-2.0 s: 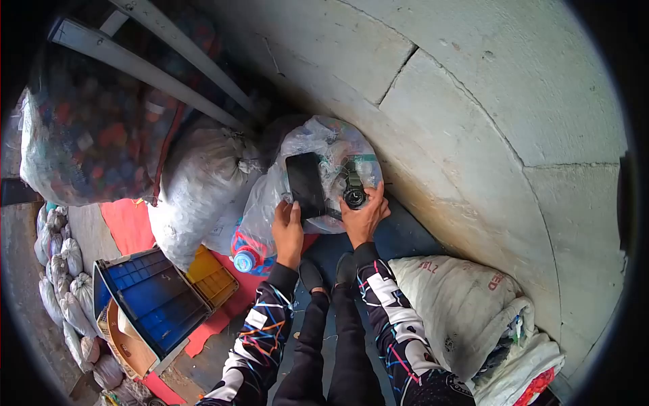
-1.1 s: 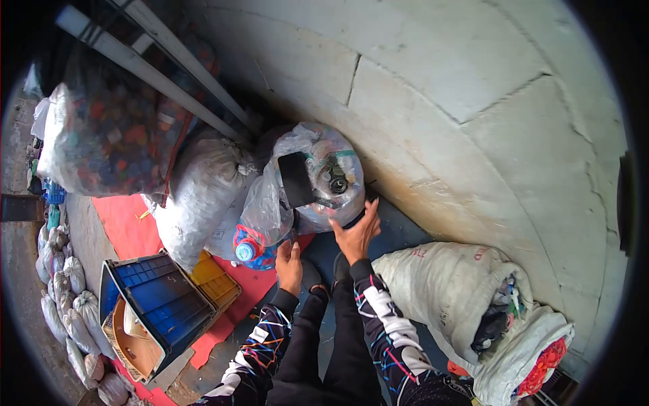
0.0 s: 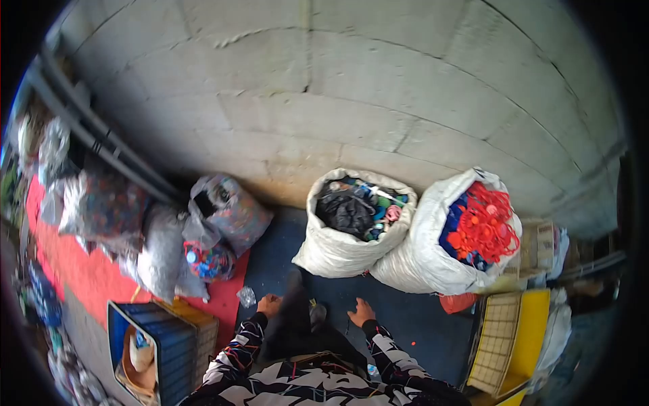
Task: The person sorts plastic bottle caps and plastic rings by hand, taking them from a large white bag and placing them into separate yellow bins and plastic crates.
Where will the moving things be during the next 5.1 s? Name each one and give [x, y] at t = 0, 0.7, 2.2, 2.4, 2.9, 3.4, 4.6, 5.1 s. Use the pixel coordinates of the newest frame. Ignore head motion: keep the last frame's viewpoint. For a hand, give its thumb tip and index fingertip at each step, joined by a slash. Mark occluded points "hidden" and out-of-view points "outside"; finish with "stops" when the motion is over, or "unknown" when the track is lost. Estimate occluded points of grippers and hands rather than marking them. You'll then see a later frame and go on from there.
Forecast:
handful of dark blue bottle caps: hidden hidden hidden hidden hidden hidden [459, 216] [479, 220]
left hand: [281, 298]/[276, 300] [376, 274]/[365, 278] [499, 259]/[497, 252] [478, 248]/[474, 241] [457, 247]/[454, 235] [450, 235]/[445, 221] [453, 224]/[447, 218] [453, 229]/[444, 221]
right hand: [349, 312]/[359, 298] [406, 314]/[410, 314] [520, 264]/[528, 251] [527, 253]/[533, 242] [478, 239]/[476, 230] [470, 247]/[470, 233] [459, 227]/[460, 217] [480, 219]/[477, 214]

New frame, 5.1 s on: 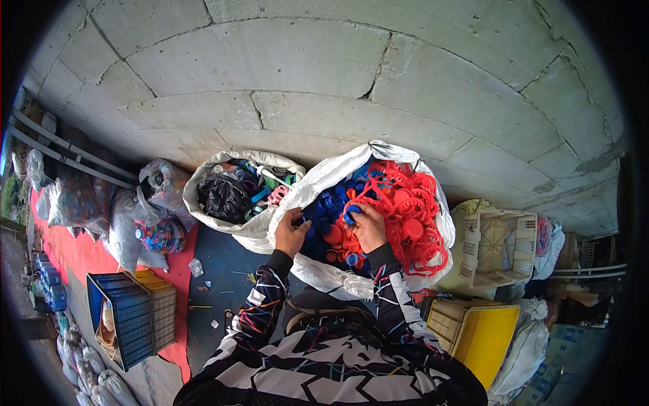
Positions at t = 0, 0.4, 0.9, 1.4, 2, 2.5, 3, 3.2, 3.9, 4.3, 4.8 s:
handful of dark blue bottle caps: [301, 222] [300, 222] [303, 230] [315, 235] [383, 285] [433, 359] outside outside outside outside hidden
handful of dark blue bottle caps: [352, 214] [346, 225] [331, 226] [360, 239] [403, 280] [436, 364] outside outside outside outside hidden
left hand: [307, 223]/[300, 211] [307, 227]/[301, 224] [313, 241]/[301, 227] [315, 226]/[321, 229] [400, 268]/[395, 272] [439, 360]/[443, 351] outside outside outside outside [422, 388]/[421, 390]
right hand: [354, 214]/[351, 206] [341, 221]/[342, 223] [321, 235]/[327, 223] [374, 230]/[359, 228] [398, 281]/[399, 266] [427, 365]/[451, 353] outside outside outside outside outside/[453, 405]

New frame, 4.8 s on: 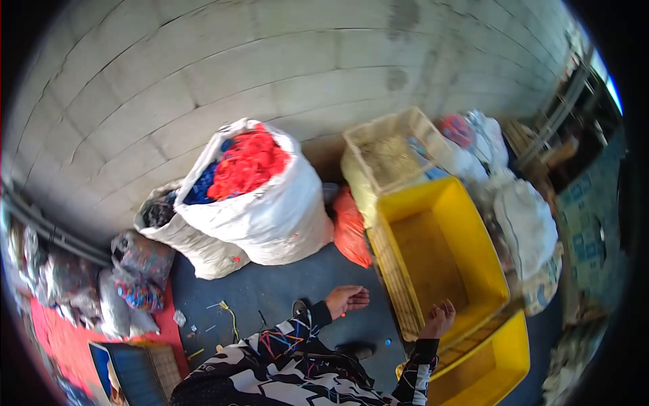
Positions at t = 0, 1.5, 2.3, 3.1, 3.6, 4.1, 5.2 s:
red plastic ring with cap: hidden hidden [205, 169] [221, 175] [210, 168] [221, 156] [379, 153]
red plastic handle rings: hidden [259, 138] [252, 131] [258, 145] [250, 148] [254, 143] [400, 150]
left hand: [360, 286]/[365, 291] [246, 169]/[243, 171] [203, 161]/[208, 159] [223, 175]/[218, 171] [211, 160]/[216, 162] [220, 149]/[219, 149] [382, 153]/[382, 155]
right hand: [438, 309]/[447, 302] [256, 144]/[254, 135] [255, 117]/[253, 119] [268, 135]/[264, 134] [263, 136]/[255, 136] [255, 138]/[252, 137] [404, 154]/[402, 155]

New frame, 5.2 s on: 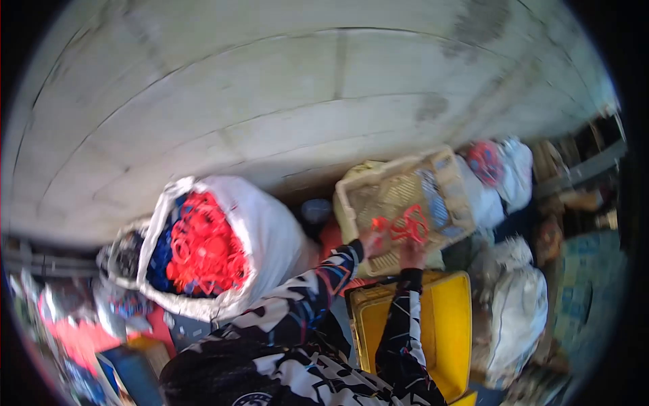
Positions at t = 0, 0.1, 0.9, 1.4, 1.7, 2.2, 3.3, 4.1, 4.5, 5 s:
red plastic ring with cap: [380, 224] [372, 237] [382, 249] stops
red plastic handle rings: [410, 225] [398, 231] stops
left hand: [383, 234]/[383, 232] [384, 241]/[379, 234] [181, 289]/[177, 291] [183, 295]/[176, 290] [185, 289]/[182, 280] [181, 288]/[177, 283] [196, 311]/[194, 308] [198, 308]/[192, 301] [201, 308]/[196, 300] [202, 307]/[201, 302]
right hand: [413, 240]/[411, 238] [405, 245]/[405, 242] [185, 265]/[182, 257] [191, 284]/[191, 281] [193, 281]/[192, 277] [199, 284]/[191, 276] [179, 288]/[180, 283] [196, 284]/[197, 280] [193, 288]/[191, 285] [193, 280]/[194, 270]

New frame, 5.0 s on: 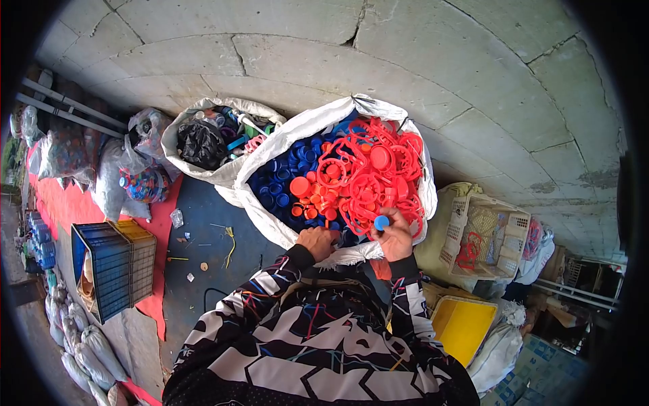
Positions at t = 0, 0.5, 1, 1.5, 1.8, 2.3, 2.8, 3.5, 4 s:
bunch of blue caps with white logo lid: [334, 233] [335, 238] [335, 233] [333, 224] [333, 226] [395, 247] [430, 329] hidden hidden
light blue bottle caps: [381, 222] [349, 235] [355, 235] [363, 235] [371, 239] [419, 278] [438, 356] [435, 348] hidden
left hand: [331, 249]/[331, 242] [332, 247]/[330, 242] [329, 240]/[324, 237] [317, 216]/[318, 217] [321, 217]/[323, 217] [402, 247]/[406, 255] [445, 334]/[442, 339] [440, 338]/[438, 339] [386, 271]/[389, 265]
right hand: [383, 225]/[384, 213] [350, 246]/[350, 234] [346, 241]/[347, 234] [371, 222]/[359, 228] [379, 229]/[371, 226] [433, 280]/[427, 263] [442, 363]/[446, 351] [424, 354]/[426, 350] [446, 286]/[454, 279]

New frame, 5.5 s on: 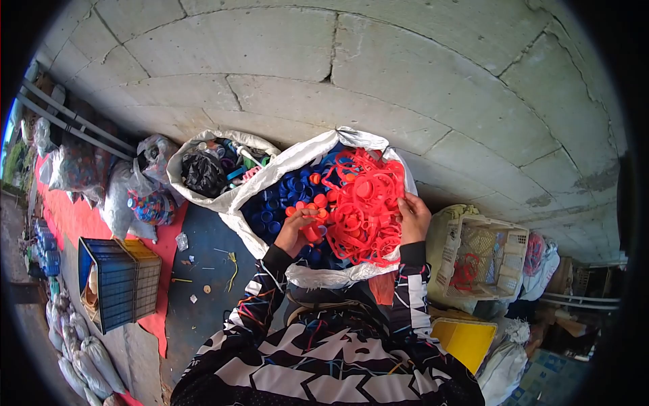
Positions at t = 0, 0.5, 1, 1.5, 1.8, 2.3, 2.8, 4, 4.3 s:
red handle ring with red cap: [311, 230] [338, 216] [345, 211] [406, 218] [463, 252] [473, 265] [462, 271] stops
red toothed ring with handle: [383, 203] [391, 212] [391, 220] [440, 238] [471, 281] [471, 280] [468, 270] stops
left hand: [307, 215]/[315, 214] [333, 213]/[329, 215] [335, 217]/[333, 220] [399, 226]/[399, 228] [462, 255]/[458, 256] [480, 254]/[469, 260] [457, 262]/[456, 270] [264, 200]/[257, 187] [269, 202]/[266, 196]
right hand: [400, 201]/[402, 196] [406, 231]/[407, 226] [407, 244]/[408, 239] [450, 266]/[452, 262] [475, 301]/[476, 301] [477, 294]/[476, 292] [460, 278]/[463, 275] [297, 198]/[293, 191] [297, 190]/[299, 184]

